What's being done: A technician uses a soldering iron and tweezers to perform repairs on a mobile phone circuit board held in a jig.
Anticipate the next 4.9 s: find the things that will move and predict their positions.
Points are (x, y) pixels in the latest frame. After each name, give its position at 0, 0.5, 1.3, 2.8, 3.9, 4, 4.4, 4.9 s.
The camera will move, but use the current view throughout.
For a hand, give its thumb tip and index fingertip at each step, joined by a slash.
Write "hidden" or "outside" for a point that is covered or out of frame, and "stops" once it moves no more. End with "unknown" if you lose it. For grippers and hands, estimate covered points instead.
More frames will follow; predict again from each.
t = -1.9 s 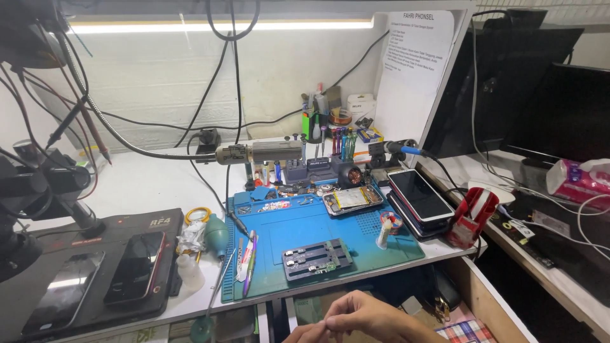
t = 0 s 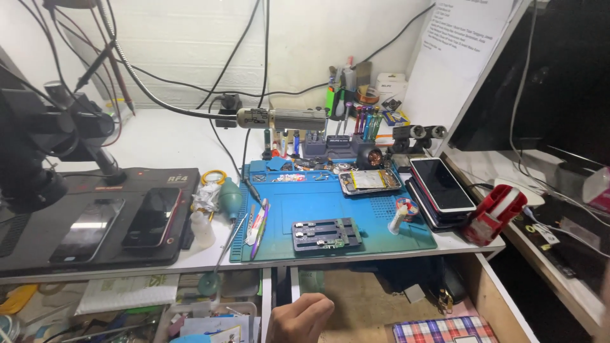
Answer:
soldering iron with blue and black handle: hidden (407, 239) (371, 237) (374, 234) (417, 245) (423, 246) (448, 246) (428, 264)
curved metal tweezers: (231, 239) (231, 239) (231, 239) (231, 239) (231, 239) (231, 239) (244, 223) (229, 236)
tiny silver connector: hidden hidden (334, 245) (322, 247) hidden hidden (277, 252) (277, 252)
left hand: (328, 303)/(325, 313) (310, 285)/(312, 276) (332, 251)/(334, 247) (319, 250)/(321, 242) (284, 253)/(282, 253) (283, 253)/(282, 250) (234, 251)/(248, 225) (217, 250)/(224, 248)

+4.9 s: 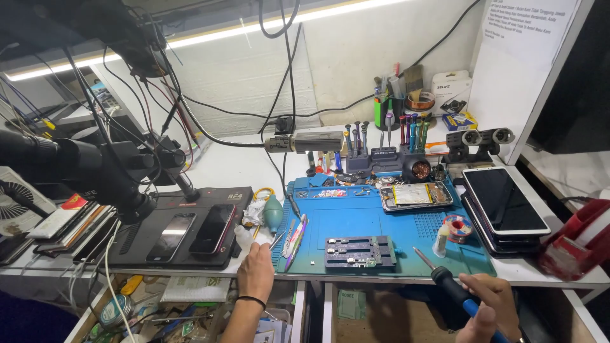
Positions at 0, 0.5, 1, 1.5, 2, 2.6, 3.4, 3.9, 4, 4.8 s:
soldering iron with blue and black handle: (453, 288) (446, 290) (444, 288) (444, 286) (447, 289) (462, 296) (473, 304) (472, 303) (472, 303) (458, 306)
curved metal tweezers: (273, 244) (314, 266) (350, 285) (349, 284) (349, 287) (393, 248) (415, 239) (418, 235) (419, 234) (350, 282)
left hand: (260, 256)/(267, 255) (307, 276)/(313, 274) (341, 294)/(349, 306) (339, 291)/(348, 303) (340, 295)/(347, 306) (396, 262)/(398, 257) (418, 240)/(417, 239) (417, 238)/(418, 241) (416, 238)/(417, 240) (341, 296)/(343, 276)
right hand: (487, 303)/(461, 274) (481, 301)/(451, 280) (475, 296)/(449, 279) (474, 295)/(447, 280) (475, 292)/(453, 276) (484, 281)/(469, 272) (487, 282)/(477, 274) (488, 283)/(476, 275) (488, 283)/(476, 275) (479, 284)/(470, 278)

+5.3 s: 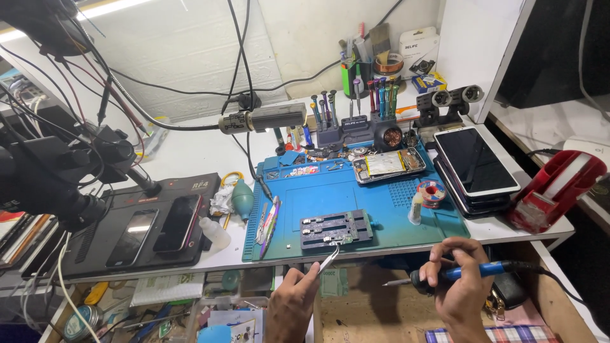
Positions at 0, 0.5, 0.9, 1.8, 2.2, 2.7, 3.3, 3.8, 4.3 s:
curved metal tweezers: (326, 263) (326, 261) (326, 260) (327, 260) (326, 260) (327, 259) (328, 259) (321, 260) (234, 245)
left hand: (318, 282)/(317, 262) (317, 279)/(317, 259) (318, 279)/(317, 258) (315, 276)/(318, 258) (316, 279)/(317, 258) (317, 278)/(318, 258) (316, 277)/(318, 258) (313, 277)/(313, 257) (230, 260)/(230, 248)
right hand: (454, 252)/(444, 246) (454, 252)/(445, 247) (455, 253)/(445, 247) (455, 254)/(445, 247) (455, 253)/(444, 247) (455, 253)/(444, 248) (454, 253)/(444, 247) (457, 254)/(447, 248) (485, 259)/(446, 254)

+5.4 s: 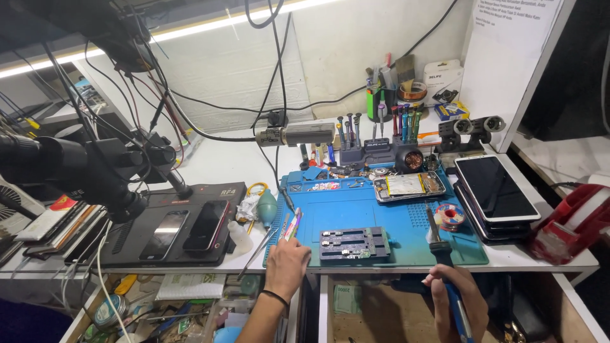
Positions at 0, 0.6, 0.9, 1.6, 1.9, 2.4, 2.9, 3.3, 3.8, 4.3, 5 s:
left hand: (309, 254)/(306, 255) (307, 257)/(303, 258) (327, 257)/(325, 254) (349, 255)/(352, 261) (351, 256)/(351, 263) stops

